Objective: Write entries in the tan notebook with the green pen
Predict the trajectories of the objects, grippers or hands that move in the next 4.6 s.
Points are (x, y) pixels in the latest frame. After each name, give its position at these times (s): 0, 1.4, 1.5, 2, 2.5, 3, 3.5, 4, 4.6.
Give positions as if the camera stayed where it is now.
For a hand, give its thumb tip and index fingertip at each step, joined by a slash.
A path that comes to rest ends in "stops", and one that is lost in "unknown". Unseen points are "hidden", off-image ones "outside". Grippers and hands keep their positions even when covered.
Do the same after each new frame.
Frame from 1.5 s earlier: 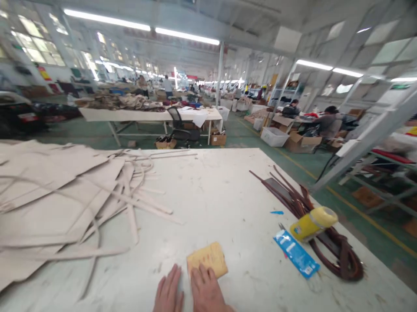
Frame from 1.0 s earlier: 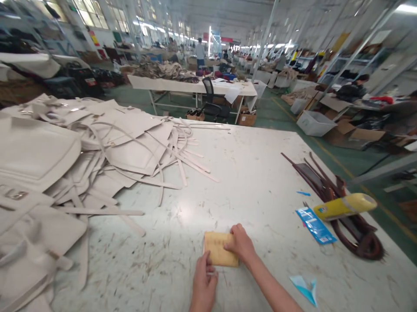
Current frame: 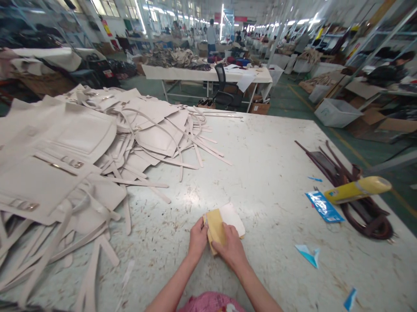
tan notebook: (223, 227) (227, 223) (229, 223) (228, 225) (216, 228) (210, 227) (202, 230) stops
left hand: (207, 226)/(210, 217) (220, 215)/(221, 209) (222, 217)/(220, 207) (216, 217)/(218, 206) (208, 237)/(208, 221) (205, 230)/(206, 221) (206, 223)/(206, 222) (205, 226)/(205, 225) (207, 226)/(203, 221)
right hand: (217, 241)/(223, 224) (235, 225)/(237, 221) (236, 224)/(238, 218) (236, 229)/(237, 218) (228, 233)/(229, 221) (215, 242)/(212, 231) (214, 236)/(211, 223) (209, 249)/(209, 243) (208, 240)/(210, 237)

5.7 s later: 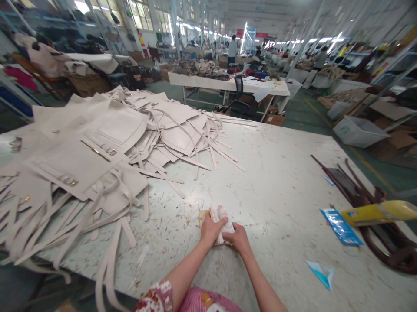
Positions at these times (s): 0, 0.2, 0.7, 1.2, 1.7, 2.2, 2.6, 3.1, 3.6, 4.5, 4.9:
tan notebook: (218, 224) (221, 226) (221, 225) (212, 228) (210, 228) (201, 231) (200, 233) (198, 234) (197, 235) (209, 230) (210, 221)
green pen: hidden hidden hidden hidden hidden hidden hidden (202, 235) (203, 227) (236, 228) (248, 228)
left hand: (224, 220)/(215, 215) (221, 222)/(214, 215) (220, 224)/(215, 215) (201, 230)/(199, 221) (209, 224)/(205, 220) unknown
right hand: (224, 235)/(225, 230) (229, 232)/(226, 231) (228, 230)/(232, 233) (235, 227)/(233, 218) (216, 229)/(217, 229) (230, 228)/(228, 222) (217, 229)/(211, 224) (208, 229)/(209, 229) (207, 231)/(206, 228) (235, 226)/(235, 226) (246, 220)/(245, 214)

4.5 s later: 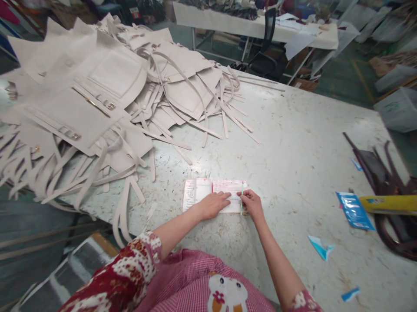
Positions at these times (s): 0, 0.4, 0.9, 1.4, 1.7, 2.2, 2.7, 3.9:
tan notebook: (214, 197) (215, 189) (219, 177) stops
green pen: (242, 198) (254, 200) (259, 195) (251, 197) stops
left hand: (223, 207)/(231, 206) (227, 199)/(238, 197) (228, 187)/(239, 180) stops
right hand: (241, 197)/(241, 197) (254, 193)/(253, 186) (251, 191)/(247, 189) (242, 190)/(240, 188) stops

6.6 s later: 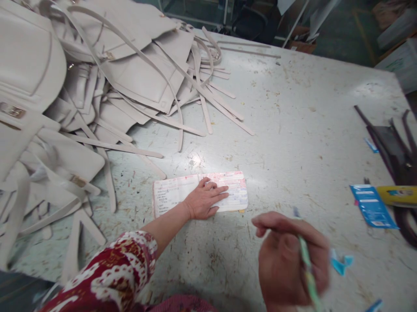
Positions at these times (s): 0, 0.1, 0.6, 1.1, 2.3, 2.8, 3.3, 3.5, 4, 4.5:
green pen: (308, 270) (278, 244) (248, 219) (246, 219) stops
right hand: (284, 247)/(275, 228) (257, 214)/(252, 202) (233, 210)/(231, 209) stops

